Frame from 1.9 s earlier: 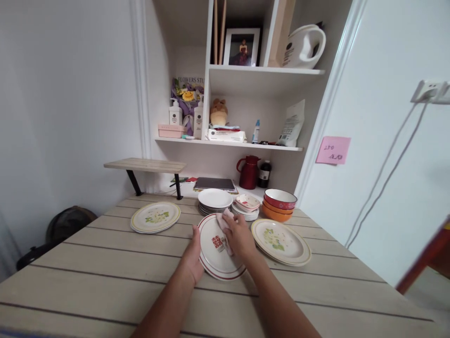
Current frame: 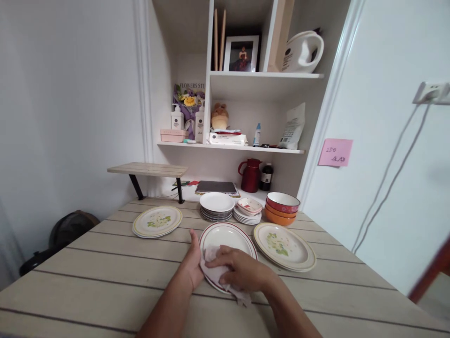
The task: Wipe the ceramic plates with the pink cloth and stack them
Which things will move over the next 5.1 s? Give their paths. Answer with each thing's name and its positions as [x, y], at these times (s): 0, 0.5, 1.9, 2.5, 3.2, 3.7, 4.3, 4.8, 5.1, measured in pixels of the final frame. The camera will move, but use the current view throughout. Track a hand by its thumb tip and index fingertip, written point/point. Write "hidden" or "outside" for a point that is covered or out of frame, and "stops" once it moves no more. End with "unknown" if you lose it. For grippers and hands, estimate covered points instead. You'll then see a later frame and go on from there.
white plate with red rim and red motif: [228, 255] [221, 250] [219, 245] [220, 244] [226, 250] stops
pale pink cloth: [219, 271] [246, 250] [234, 245] [227, 227] [209, 230] [237, 242] [211, 229] [236, 253] [214, 250]
left hand: [198, 230]/[226, 237] [211, 237]/[213, 234] [210, 235]/[205, 227] [210, 234]/[207, 227] [201, 228]/[212, 225] [205, 230]/[211, 227] [202, 228]/[216, 227] [203, 229]/[214, 228] [200, 229]/[220, 230]
right hand: [222, 283]/[206, 267] [251, 253]/[240, 240] [237, 250]/[230, 243] [228, 236]/[224, 225] [214, 242]/[204, 227] [240, 244]/[238, 233] [218, 243]/[207, 226] [243, 257]/[234, 247] [225, 266]/[209, 250]

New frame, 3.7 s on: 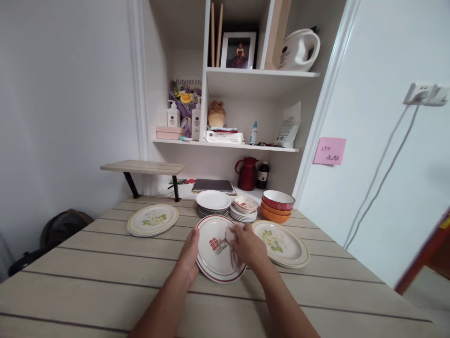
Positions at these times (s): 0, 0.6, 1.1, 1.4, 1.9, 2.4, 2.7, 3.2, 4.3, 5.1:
pale pink cloth: [232, 240] [206, 227] [231, 251] [209, 249] [224, 220] [233, 228] [214, 220] [213, 274] [210, 222] [233, 236]
left hand: [200, 228]/[207, 225] [197, 226]/[212, 226] [198, 227]/[210, 226] [196, 227]/[215, 228] [198, 226]/[214, 227] [203, 227]/[209, 224] [203, 227]/[213, 224] [193, 226]/[215, 228] [199, 226]/[212, 223] [199, 227]/[205, 225]
right hand: [236, 242]/[233, 232] [213, 242]/[202, 224] [238, 255]/[229, 245] [220, 264]/[204, 249] [224, 229]/[222, 216] [235, 230]/[235, 217] [216, 232]/[212, 214] [231, 285]/[211, 284] [210, 240]/[205, 222] [238, 241]/[233, 241]

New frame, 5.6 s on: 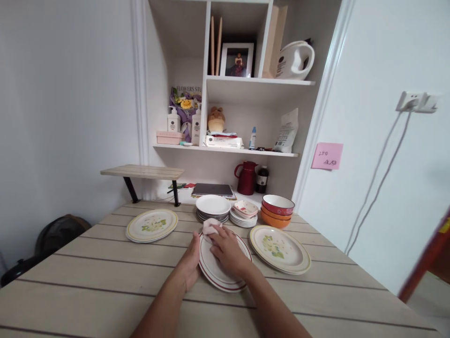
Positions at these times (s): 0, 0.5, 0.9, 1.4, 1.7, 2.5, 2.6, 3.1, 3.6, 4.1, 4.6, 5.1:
white plate with red rim and red motif: [224, 258] [221, 254] [218, 252] [226, 262] [222, 252] [222, 252] [223, 254] [226, 259] [217, 247] [221, 248] [213, 232] [229, 233]
pale pink cloth: [210, 227] [213, 275] [237, 241] [216, 229] [202, 250] [227, 230] [228, 228] [204, 248] [212, 253] [208, 246] [216, 228] [234, 225]
left hand: [199, 231]/[214, 229] [199, 230]/[217, 235] [203, 234]/[203, 233] [211, 237]/[211, 234] [195, 231]/[213, 235] [209, 240]/[204, 235] [210, 241]/[205, 236] [200, 232]/[213, 233] [198, 235]/[206, 234] [201, 236]/[209, 236] [191, 230]/[199, 234] [201, 232]/[198, 227]
right hand: [214, 249]/[206, 236] [224, 296]/[214, 292] [238, 245]/[233, 242] [221, 250]/[210, 232] [206, 276]/[195, 246] [226, 244]/[222, 232] [225, 242]/[218, 230] [201, 278]/[193, 249] [223, 286]/[206, 258] [209, 271]/[202, 245] [219, 248]/[211, 235] [245, 226]/[247, 217]

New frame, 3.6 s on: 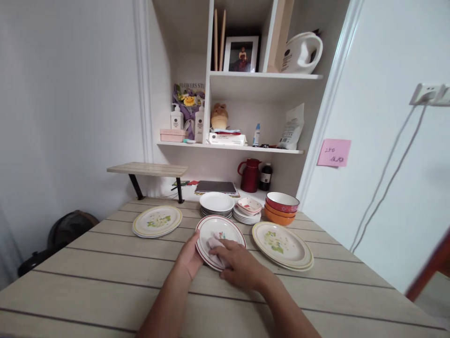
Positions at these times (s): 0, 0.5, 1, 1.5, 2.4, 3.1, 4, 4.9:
white plate with red rim and red motif: [221, 243] [224, 244] [216, 228] [232, 229] [227, 243] [234, 258] [205, 232] [227, 252]
pale pink cloth: [216, 249] [211, 241] [220, 224] [237, 222] [269, 217] [223, 224] [205, 234] [222, 220]
left hand: [202, 231]/[210, 230] [204, 232]/[212, 232] [195, 226]/[203, 230] [205, 228]/[201, 223] [211, 233]/[213, 226] [219, 239]/[224, 232] [192, 229]/[196, 223] [210, 232]/[218, 229]
right hand: [226, 281]/[210, 253] [212, 266]/[205, 241] [222, 243]/[214, 231] [248, 223]/[251, 214] [277, 214]/[276, 207] [225, 235]/[213, 229] [209, 258]/[195, 247] [224, 230]/[215, 223]

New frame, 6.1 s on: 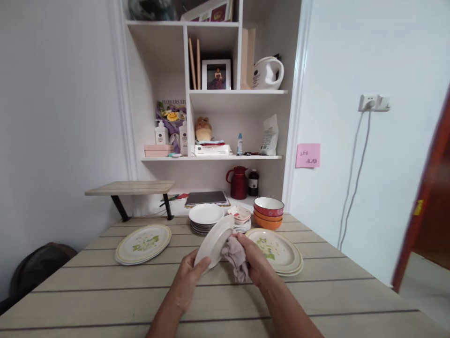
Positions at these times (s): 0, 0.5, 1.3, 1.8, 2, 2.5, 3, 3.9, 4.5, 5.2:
white plate with red rim and red motif: [214, 243] [220, 257] [213, 253] [212, 253] [211, 253] [210, 261] [210, 262] [209, 264] [213, 266] [210, 266]
pale pink cloth: [236, 256] [242, 271] [245, 275] [246, 271] [247, 268] [248, 236] [225, 253] [218, 269] [220, 244] [213, 261]
left hand: [211, 257]/[213, 247] [219, 284]/[232, 269] [185, 243]/[202, 234] [196, 257]/[204, 240] [199, 255]/[204, 241] [204, 259]/[208, 254] [204, 261]/[208, 253] stops
right hand: [234, 232]/[230, 236] [231, 254]/[224, 249] [230, 251]/[223, 235] [232, 251]/[227, 230] [229, 250]/[228, 233] [256, 223]/[255, 217] [231, 238]/[227, 230] [223, 270]/[215, 247] [225, 251]/[221, 244] [218, 262]/[216, 258]

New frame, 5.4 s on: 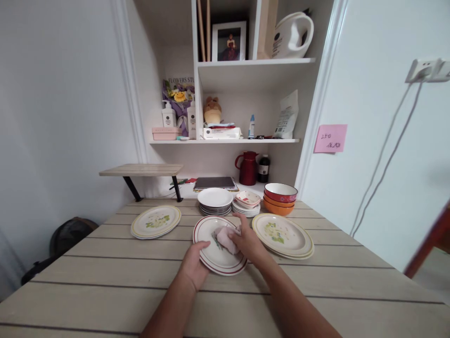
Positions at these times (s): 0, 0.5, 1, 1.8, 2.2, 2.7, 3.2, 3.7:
white plate with red rim and red motif: [220, 245] [222, 246] [223, 247] [227, 249] stops
pale pink cloth: [227, 239] [228, 240] [229, 243] [231, 224] [224, 225] [221, 242] [237, 224] [237, 233]
left hand: [213, 244]/[218, 236] [215, 244]/[220, 237] [205, 228]/[222, 229] [218, 237]/[227, 237] [217, 235]/[226, 236] [223, 241]/[230, 235] [219, 237]/[227, 237] [215, 234]/[224, 234]
right hand: [232, 236]/[232, 218] [235, 234]/[227, 234] [239, 253]/[224, 236] [241, 228]/[233, 222] [234, 227]/[227, 221] [224, 248]/[219, 225] [243, 228]/[233, 217] [239, 238]/[231, 234]

